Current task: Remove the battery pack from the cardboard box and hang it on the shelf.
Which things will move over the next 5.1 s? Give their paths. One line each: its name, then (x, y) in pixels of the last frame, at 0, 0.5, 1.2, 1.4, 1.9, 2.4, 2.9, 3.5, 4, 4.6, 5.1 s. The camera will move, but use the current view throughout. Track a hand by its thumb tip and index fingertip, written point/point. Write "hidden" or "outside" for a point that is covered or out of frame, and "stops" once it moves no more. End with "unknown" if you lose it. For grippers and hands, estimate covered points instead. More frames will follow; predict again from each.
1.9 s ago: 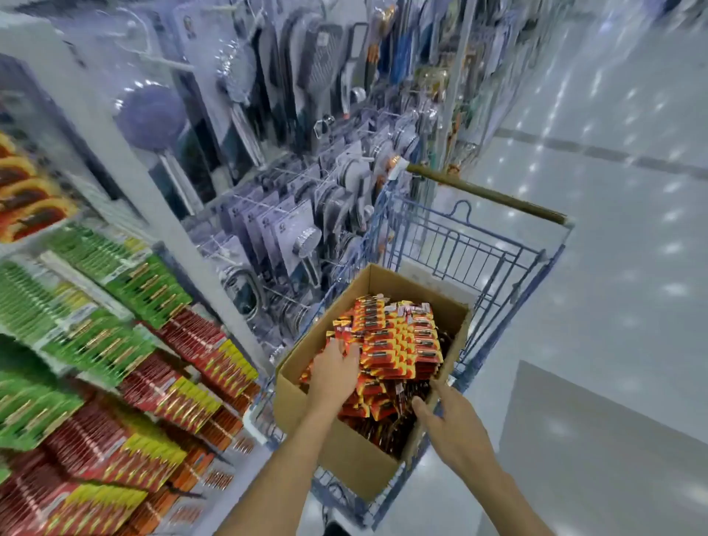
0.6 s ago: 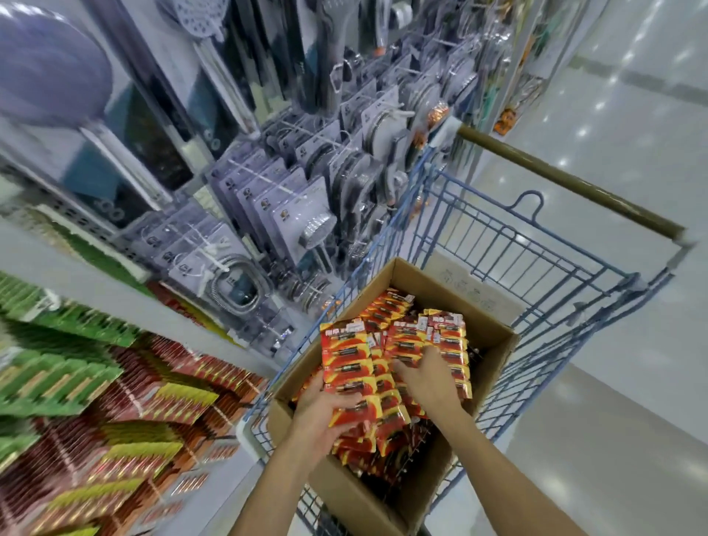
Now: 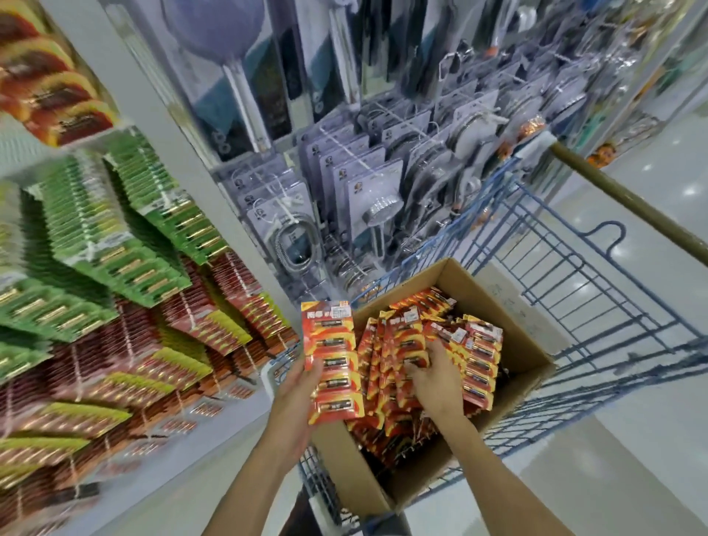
red and yellow battery pack: (331, 361) (197, 384) outside outside hidden hidden outside outside outside hidden hidden
red and yellow battery pack: (407, 354) (331, 344) outside outside outside outside outside outside outside outside outside
left hand: (323, 358)/(326, 349) (193, 359)/(217, 345) outside outside outside outside outside outside outside outside (173, 320)/(189, 312)
right hand: (406, 362)/(415, 347) (319, 358)/(327, 327) outside outside outside outside outside outside outside outside (301, 345)/(310, 336)

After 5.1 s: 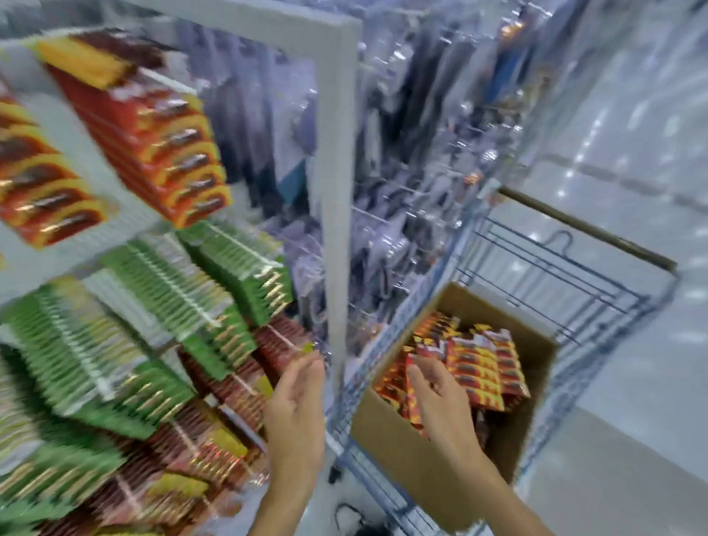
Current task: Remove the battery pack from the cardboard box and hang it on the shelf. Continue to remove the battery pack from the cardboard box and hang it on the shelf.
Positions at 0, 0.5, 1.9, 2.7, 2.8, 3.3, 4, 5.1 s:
red and yellow battery pack: hidden (435, 367) (400, 360) (88, 381) (25, 384) outside outside outside
red and yellow battery pack: (476, 370) (476, 370) (456, 347) (234, 304) (200, 293) (177, 293) (135, 257) (37, 169)
left hand: (319, 360)/(326, 352) (436, 372)/(431, 373) (389, 349)/(394, 344) (15, 387)/(34, 357) outside outside outside outside
right hand: (412, 363)/(407, 357) (489, 401)/(488, 402) (436, 364)/(443, 349) (247, 278)/(225, 297) (217, 268)/(195, 296) (180, 261)/(168, 280) (138, 217)/(108, 245) (48, 156)/(39, 189)

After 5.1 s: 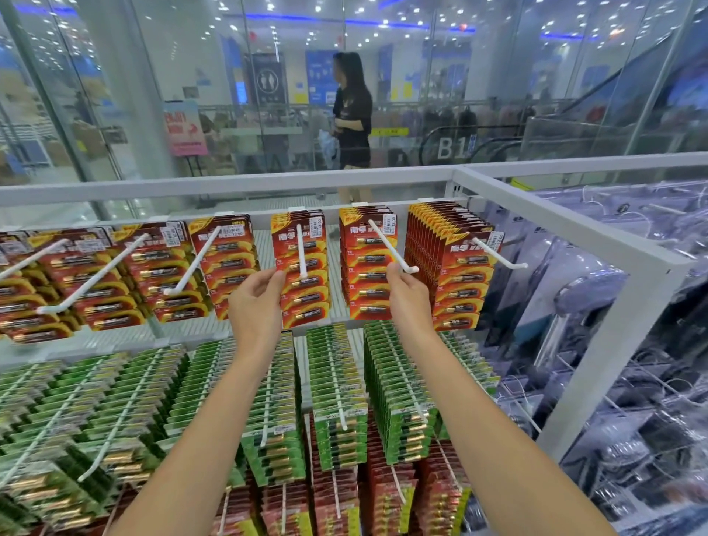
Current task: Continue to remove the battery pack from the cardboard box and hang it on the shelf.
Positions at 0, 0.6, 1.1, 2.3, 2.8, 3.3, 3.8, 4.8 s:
red and yellow battery pack: hidden hidden outside outside outside outside (441, 472) (308, 359)
red and yellow battery pack: hidden hidden outside outside outside outside (538, 498) (415, 406)
left hand: (280, 272)/(282, 270) (356, 385)/(361, 376) outside outside outside outside (424, 465)/(419, 440) (300, 351)/(299, 329)
right hand: (390, 265)/(373, 279) (445, 407)/(437, 399) outside outside outside outside (529, 502)/(535, 478) (420, 393)/(414, 377)

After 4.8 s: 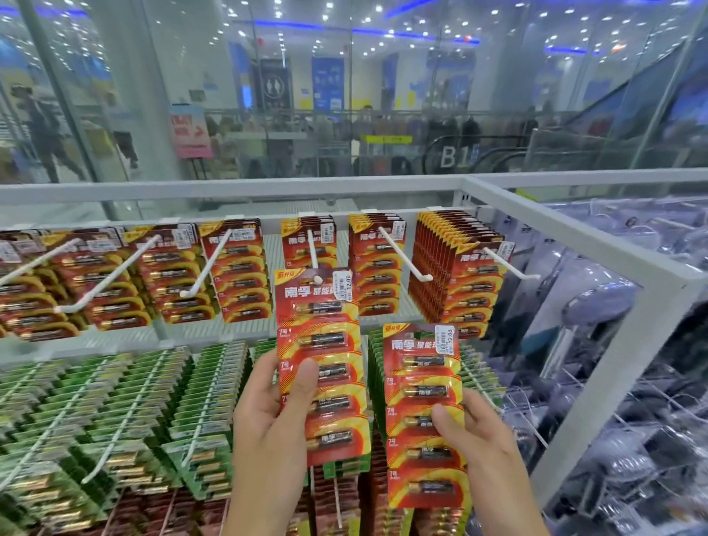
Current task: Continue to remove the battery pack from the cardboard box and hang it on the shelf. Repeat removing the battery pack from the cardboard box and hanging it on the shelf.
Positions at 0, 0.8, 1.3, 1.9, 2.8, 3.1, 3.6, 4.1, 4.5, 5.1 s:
red and yellow battery pack: (322, 365) (312, 279) (312, 273) (326, 272) stops
red and yellow battery pack: (425, 414) (428, 355) (378, 275) (374, 268) stops
red and yellow battery pack: outside outside outside outside outside outside outside outside outside (415, 469)
red and yellow battery pack: hidden hidden hidden hidden outside outside outside outside outside (508, 487)
left hand: (313, 357)/(311, 334) (298, 281)/(308, 281) (297, 276)/(308, 281) (291, 337)/(297, 330) outside outside outside outside outside (391, 441)/(385, 430)
right hand: (429, 402)/(423, 385) (454, 325)/(425, 335) (406, 266)/(390, 274) (417, 318)/(413, 308) outside outside outside outside outside (514, 487)/(508, 452)

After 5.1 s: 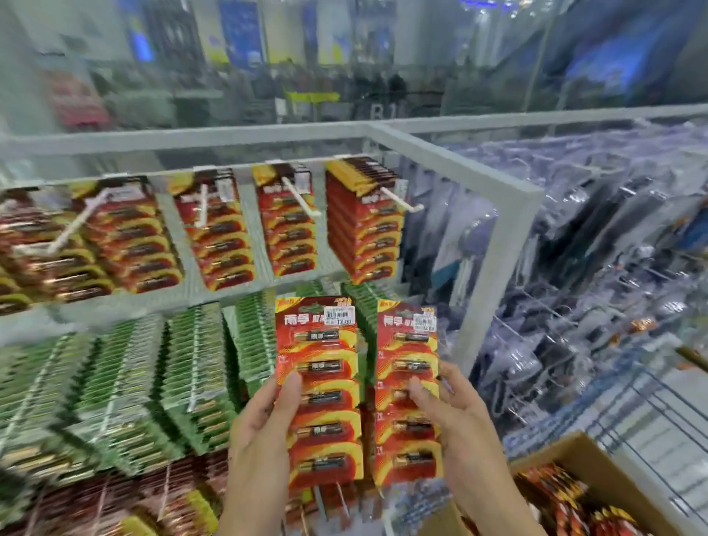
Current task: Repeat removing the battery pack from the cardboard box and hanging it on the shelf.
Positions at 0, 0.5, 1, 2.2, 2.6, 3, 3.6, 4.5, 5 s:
red and yellow battery pack: (319, 390) (228, 319) (225, 294) (221, 244) (218, 241) (219, 232) stops
red and yellow battery pack: (407, 392) (365, 349) (386, 333) (397, 257) (382, 237) stops
red and yellow battery pack: (531, 535) (531, 535) (531, 535) (531, 535) (531, 535) (531, 535) (531, 535) (506, 533) (493, 520)
left hand: (298, 372)/(294, 364) (186, 307)/(227, 297) (190, 274)/(216, 268) (196, 234)/(208, 231) (193, 244)/(200, 241) (242, 329)/(252, 321) (527, 502)/(521, 498) (513, 535)/(507, 524) (507, 524)/(496, 504)
right hand: (408, 389)/(409, 365) (374, 330)/(364, 324) (407, 306)/(391, 307) (421, 236)/(404, 244) (405, 229)/(398, 235) (413, 337)/(409, 328) outside outside outside

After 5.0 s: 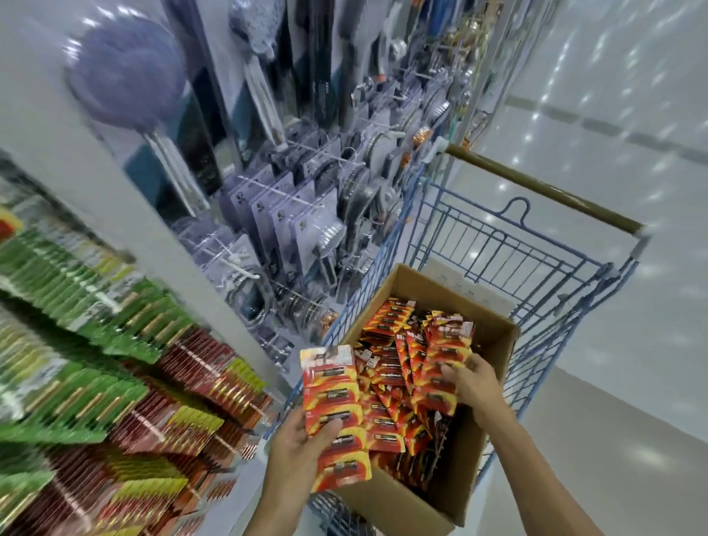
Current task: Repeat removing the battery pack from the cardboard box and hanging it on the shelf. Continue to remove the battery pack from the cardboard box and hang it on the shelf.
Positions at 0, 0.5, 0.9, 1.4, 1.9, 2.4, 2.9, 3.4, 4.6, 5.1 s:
red and yellow battery pack: (335, 418) (154, 519) outside hidden hidden hidden hidden hidden hidden hidden
red and yellow battery pack: (444, 365) (277, 449) (64, 492) outside outside hidden outside outside hidden hidden
left hand: (344, 420)/(334, 402) outside/(138, 489) outside unknown
right hand: (441, 363)/(447, 355) (280, 463)/(267, 426) (21, 478)/(54, 443) outside outside unknown

